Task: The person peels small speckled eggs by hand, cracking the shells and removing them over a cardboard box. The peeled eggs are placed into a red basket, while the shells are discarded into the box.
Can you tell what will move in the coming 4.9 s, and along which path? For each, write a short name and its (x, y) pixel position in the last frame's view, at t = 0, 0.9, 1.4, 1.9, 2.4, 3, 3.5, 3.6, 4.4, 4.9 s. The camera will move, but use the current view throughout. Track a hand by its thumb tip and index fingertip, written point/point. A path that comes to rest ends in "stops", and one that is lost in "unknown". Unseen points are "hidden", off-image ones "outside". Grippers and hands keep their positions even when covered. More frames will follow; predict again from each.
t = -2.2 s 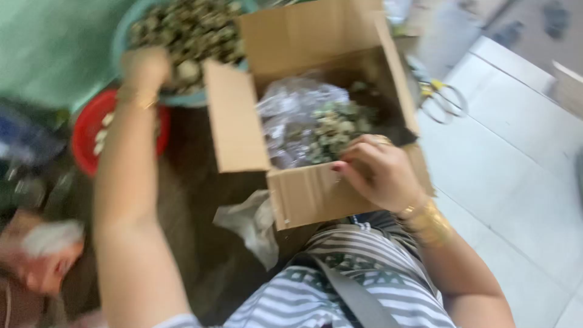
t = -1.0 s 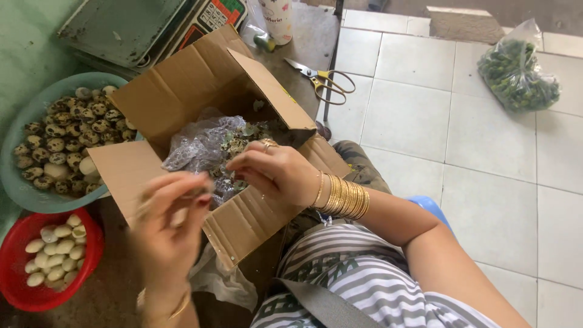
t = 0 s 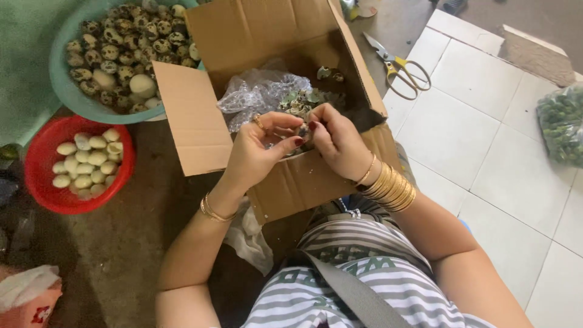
small speckled quail egg: (303, 131) (301, 127) (291, 123) (295, 132) (287, 129) (298, 140) (286, 124) (285, 124) (291, 134) (290, 134)
left hand: (304, 140)/(300, 119) (299, 135)/(297, 116) (294, 131)/(285, 113) (299, 138)/(288, 126) (296, 137)/(285, 118) (300, 154)/(301, 122) (284, 123)/(282, 111) (282, 124)/(280, 111) (304, 146)/(298, 117) (296, 143)/(284, 94)
right hand: (314, 125)/(311, 126) (313, 116)/(304, 115) (304, 120)/(295, 113) (306, 120)/(298, 121) (301, 124)/(296, 125) (327, 100)/(323, 99) (293, 131)/(287, 116) (295, 130)/(287, 120) (328, 90)/(318, 97) (296, 128)/(288, 124)

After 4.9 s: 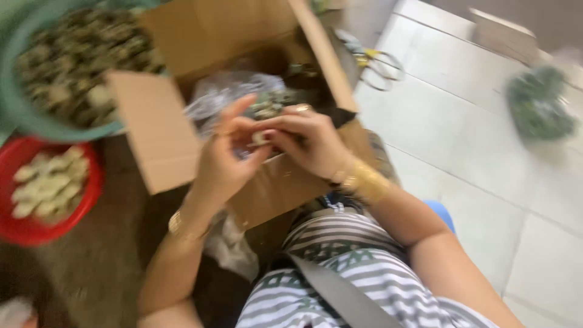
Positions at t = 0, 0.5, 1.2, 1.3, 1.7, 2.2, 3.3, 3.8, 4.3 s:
small speckled quail egg: (261, 138) (269, 135) (259, 131) (262, 130) (261, 131) (261, 128) (246, 127) hidden hidden
left hand: (270, 146)/(251, 96) (272, 146)/(260, 102) (263, 138)/(249, 112) (262, 135)/(249, 111) (261, 136)/(252, 113) (266, 139)/(256, 108) (239, 125)/(245, 114) outside (26, 79)/(30, 67)
right hand: (266, 132)/(257, 128) (279, 118)/(275, 119) (271, 127)/(261, 117) (271, 122)/(261, 116) (277, 120)/(261, 118) (277, 110)/(266, 116) (273, 107)/(260, 98) (281, 114)/(299, 117) (285, 125)/(292, 130)

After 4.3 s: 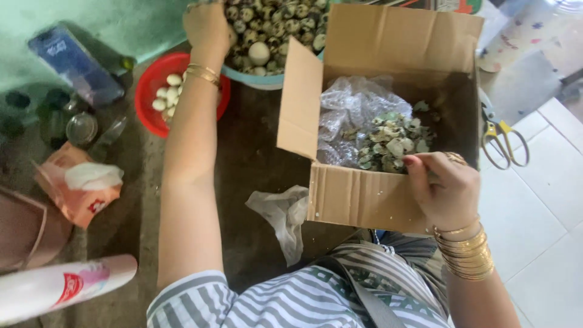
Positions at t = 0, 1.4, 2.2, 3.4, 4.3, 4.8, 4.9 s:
small speckled quail egg: hidden (404, 143) (389, 151) (389, 140) stops
left hand: (213, 16)/(221, 9) (400, 151)/(398, 130) (394, 161)/(398, 141) (391, 150)/(393, 131) (393, 151)/(393, 125) (392, 149)/(395, 122) (393, 142)/(398, 124)
right hand: (411, 157)/(411, 164) (420, 152)/(418, 143) (419, 141)/(412, 141) (392, 142)/(394, 130) (408, 137)/(400, 130) (414, 138)/(401, 139) (420, 136)/(405, 130)

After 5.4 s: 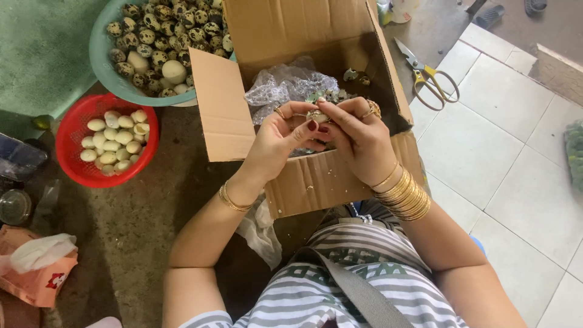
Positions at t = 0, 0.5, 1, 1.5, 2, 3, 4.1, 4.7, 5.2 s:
small speckled quail egg: (316, 118) (316, 116) (321, 121) (320, 124) (323, 120) (269, 99) hidden hidden hidden
left hand: (313, 123)/(316, 110) (312, 120)/(320, 110) (312, 124)/(320, 106) (310, 121)/(325, 108) (322, 133)/(319, 110) (266, 112)/(266, 88) unknown
right hand: (326, 121)/(321, 102) (332, 117)/(325, 99) (345, 115)/(336, 113) (339, 116)/(333, 111) (340, 111)/(336, 113) (365, 91)/(349, 86) (334, 118)/(312, 112) (323, 204)/(307, 168) (318, 225)/(296, 183)

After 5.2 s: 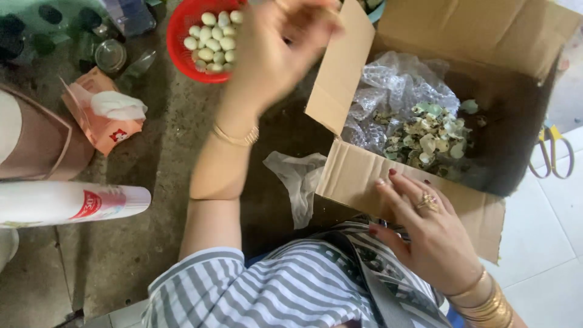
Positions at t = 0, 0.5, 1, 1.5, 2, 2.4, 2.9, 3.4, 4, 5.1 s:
small speckled quail egg: (326, 18) (452, 144) (444, 146) (442, 132) (445, 131) (443, 123) (446, 123) (443, 113) (444, 120) (443, 118)
open cardboard box: (437, 111) (447, 100) stops
left hand: (337, 26)/(336, 17) (447, 148)/(455, 142) (445, 151)/(456, 136) (439, 144)/(450, 121) (442, 142)/(450, 124) (442, 134)/(446, 112) (445, 136)/(452, 110) (437, 126)/(441, 101) (443, 140)/(448, 110) (438, 113)/(442, 98)
right hand: (377, 230)/(382, 181) (466, 149)/(459, 145) (460, 144)/(459, 141) (458, 128)/(454, 133) (466, 126)/(456, 124) (457, 126)/(458, 115) (469, 125)/(461, 118) (459, 121)/(464, 106) (471, 122)/(461, 112) (468, 121)/(462, 108)

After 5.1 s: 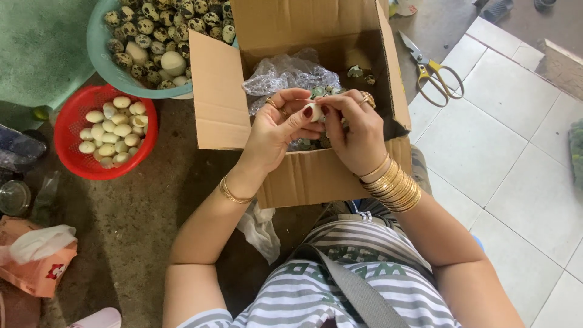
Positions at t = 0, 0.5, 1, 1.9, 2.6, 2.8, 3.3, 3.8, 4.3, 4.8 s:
small speckled quail egg: (313, 112) (313, 114) (314, 109) (300, 105) (194, 70) (38, 80) hidden hidden hidden hidden
left hand: (307, 110)/(307, 95) (308, 110)/(312, 97) (303, 106)/(312, 94) (302, 106)/(308, 91) (200, 82)/(172, 57) (45, 85)/(17, 67) (117, 59)/(122, 61) (155, 79)/(155, 74) (307, 107)/(309, 92) (304, 115)/(302, 98)
right hand: (330, 106)/(318, 99) (344, 89)/(332, 88) (327, 104)/(317, 95) (317, 109)/(318, 97) (349, 103)/(332, 90) (340, 106)/(329, 94) (331, 108)/(322, 99) (329, 113)/(321, 108) (338, 109)/(329, 99) (328, 102)/(322, 99)

